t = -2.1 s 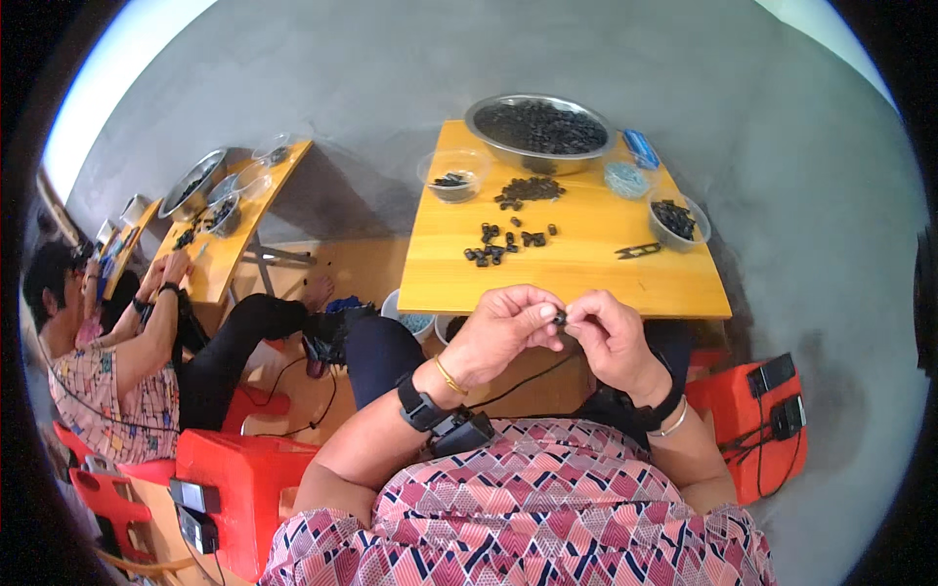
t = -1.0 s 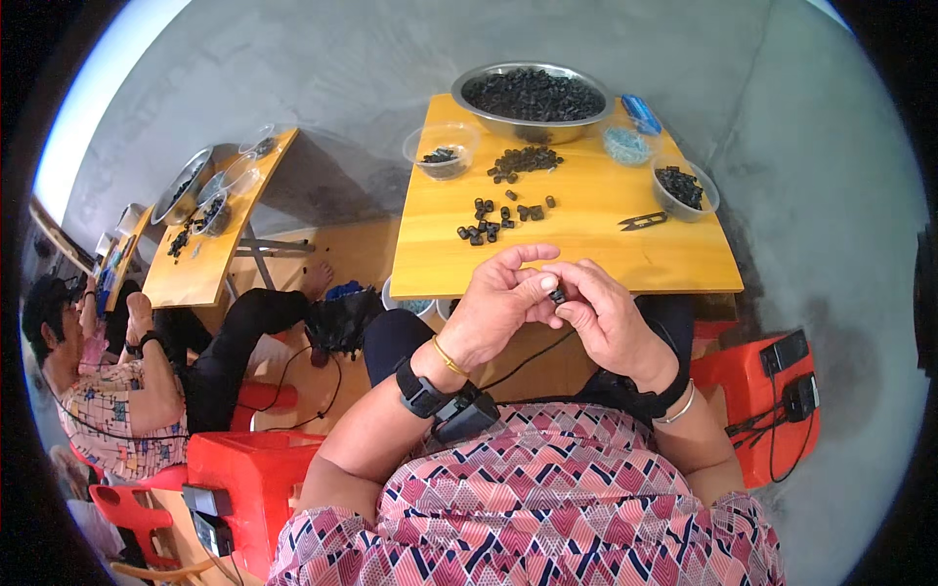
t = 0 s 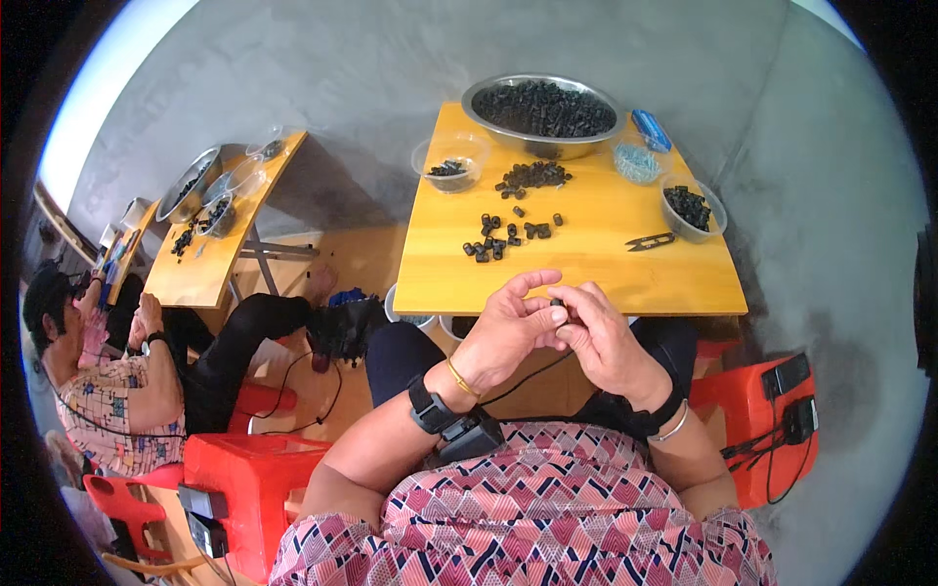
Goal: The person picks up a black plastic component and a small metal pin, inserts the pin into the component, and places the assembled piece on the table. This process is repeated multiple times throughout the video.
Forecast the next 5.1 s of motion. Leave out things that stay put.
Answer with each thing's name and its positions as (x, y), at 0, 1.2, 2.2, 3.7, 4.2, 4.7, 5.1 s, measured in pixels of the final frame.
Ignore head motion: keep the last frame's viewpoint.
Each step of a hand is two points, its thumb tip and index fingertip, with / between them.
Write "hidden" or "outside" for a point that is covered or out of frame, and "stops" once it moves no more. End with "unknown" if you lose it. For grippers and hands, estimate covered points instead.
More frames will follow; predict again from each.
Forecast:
left hand: (559, 307)/(561, 273) (557, 298)/(564, 310) (545, 292)/(557, 300) (511, 263)/(529, 262) (510, 267)/(522, 267) (507, 268)/(521, 269) (503, 262)/(518, 261)
right hand: (567, 324)/(559, 292) (559, 325)/(559, 293) (570, 300)/(569, 290) (552, 203)/(558, 198) (535, 244)/(533, 243) (569, 193)/(569, 190) (577, 194)/(578, 193)

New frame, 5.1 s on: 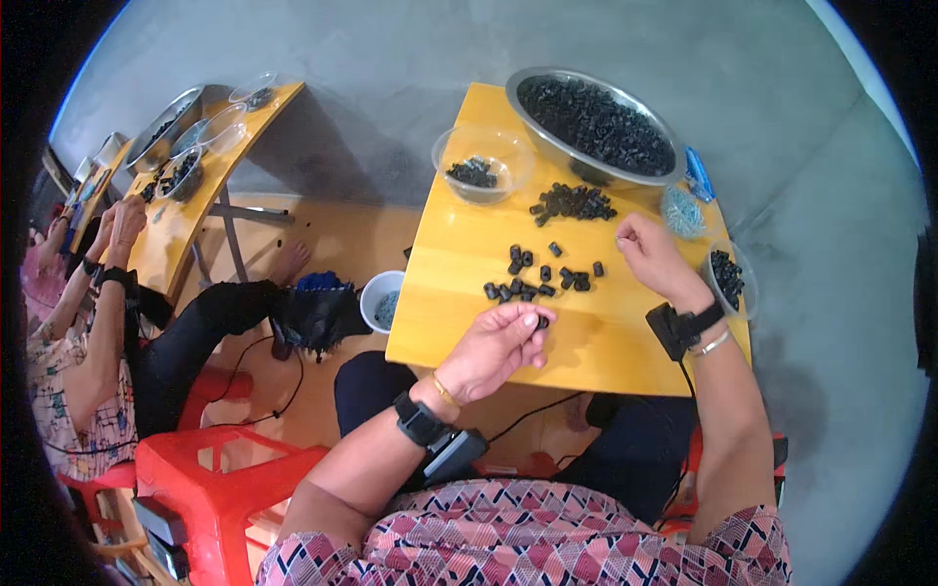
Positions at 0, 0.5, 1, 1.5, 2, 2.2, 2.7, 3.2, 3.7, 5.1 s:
small light blue pin: hidden (586, 326) (568, 329) (559, 334) (528, 311) (544, 317) (553, 321) (554, 329) (553, 327) hidden
small black plastic insert: hidden hidden hidden hidden hidden hidden hidden hidden (571, 238) (567, 316)
left hand: (532, 318)/(550, 319) (537, 319)/(551, 315) (544, 329)/(556, 319) (544, 332)/(556, 324) (519, 317)/(536, 305) (532, 319)/(548, 312) (541, 326)/(553, 321) (539, 331)/(555, 326) (539, 329)/(555, 325) (528, 311)/(543, 300)
right hand: (623, 240)/(623, 239) (589, 330)/(585, 325) (576, 336)/(573, 326) (567, 336)/(566, 327) (589, 318)/(589, 315) (573, 315)/(571, 314) (595, 270)/(595, 268) (550, 211)/(543, 204) (575, 243)/(571, 238) (576, 313)/(573, 309)

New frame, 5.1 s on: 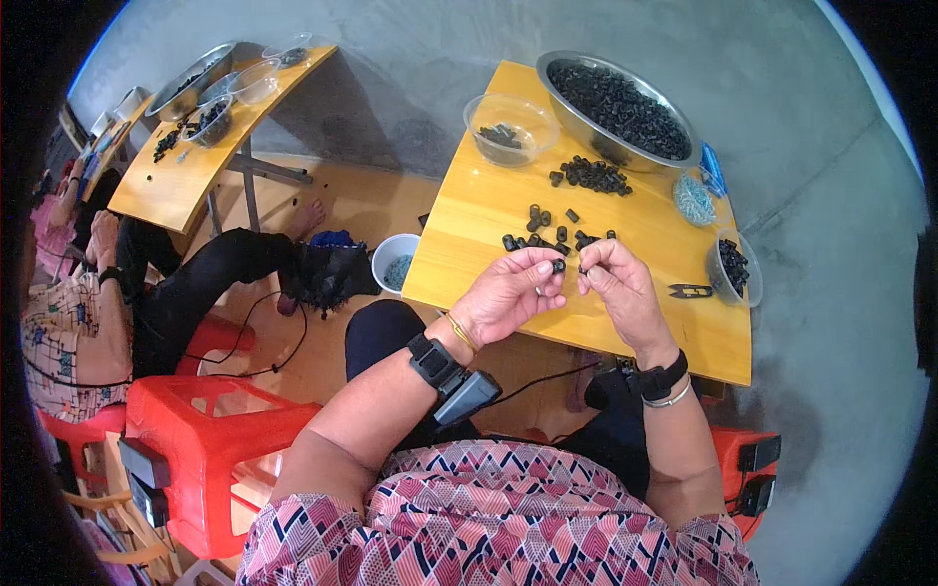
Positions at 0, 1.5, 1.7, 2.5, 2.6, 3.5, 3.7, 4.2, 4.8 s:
black plastic cylindrical component: (558, 267) (565, 283) (568, 282) (559, 275) (560, 273) (571, 282) (575, 277) (572, 283) (576, 293)
left hand: (544, 264)/(559, 256) (558, 268)/(572, 258) (561, 272)/(573, 257) (566, 281)/(556, 240) (565, 276)/(556, 238) (554, 263)/(566, 283) (560, 261)/(573, 279) (564, 269)/(570, 290) (572, 279)/(572, 295)
right hand: (590, 269)/(588, 265) (570, 298)/(556, 266) (571, 295)/(561, 266) (562, 288)/(557, 268) (563, 284)/(559, 265) (573, 292)/(568, 269) (576, 286)/(573, 264) (570, 293)/(570, 266) (567, 298)/(569, 273)

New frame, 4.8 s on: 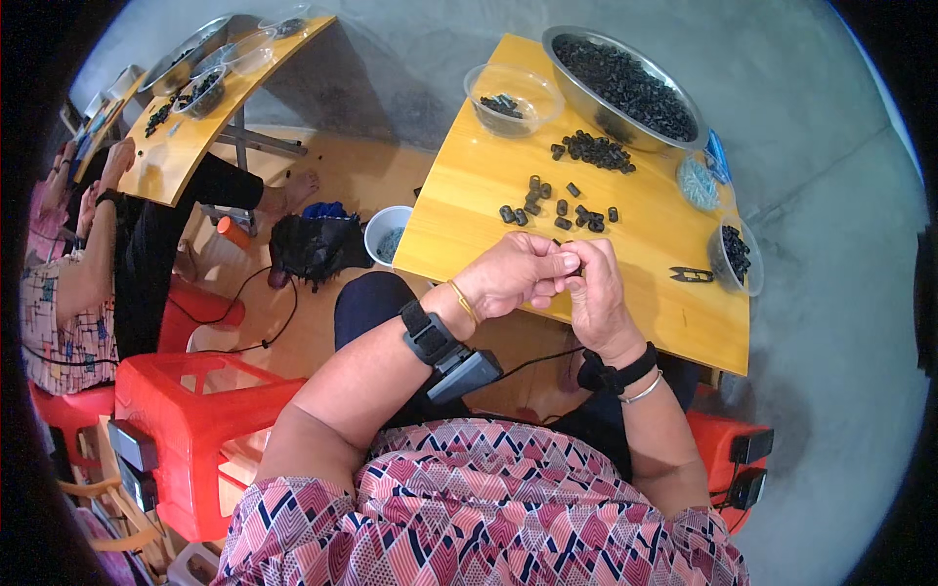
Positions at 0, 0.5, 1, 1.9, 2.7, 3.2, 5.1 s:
bunch of black plastic cylinders: (555, 209) (555, 209) (555, 209) (555, 209) (555, 209) (540, 197) (547, 218)
left hand: (573, 255)/(572, 271) (571, 255)/(576, 269) (564, 248)/(570, 261) (567, 245)/(567, 265) (562, 275)/(562, 273) (551, 287)/(516, 193) (548, 255)/(516, 183)
right hand: (567, 274)/(570, 248) (567, 271)/(567, 246) (573, 267)/(573, 245) (588, 266)/(591, 258) (655, 251)/(664, 228) (550, 215)/(566, 184) (640, 252)/(642, 221)

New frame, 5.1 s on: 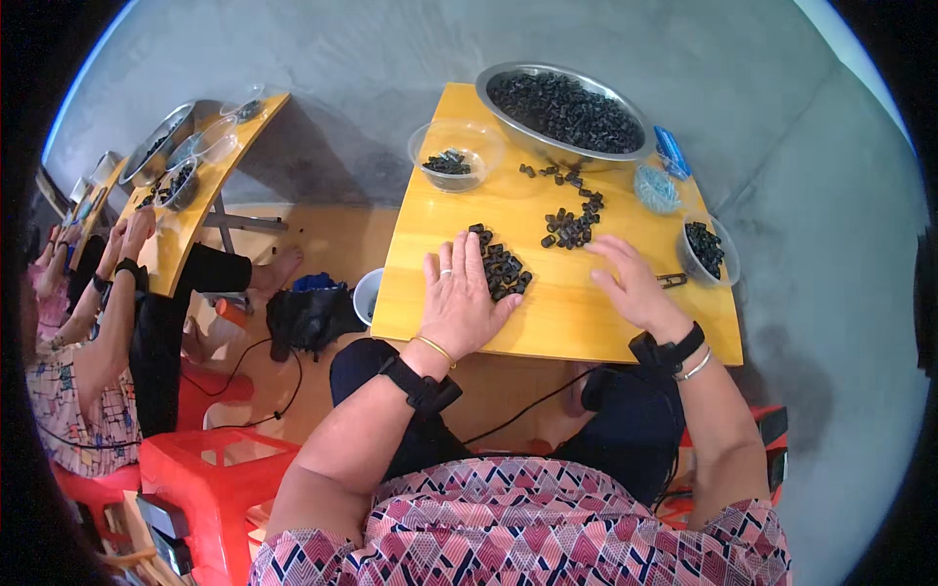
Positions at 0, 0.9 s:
left hand: (512, 297)/(468, 236) (489, 283)/(456, 227)
right hand: (601, 273)/(597, 243) (580, 249)/(581, 237)

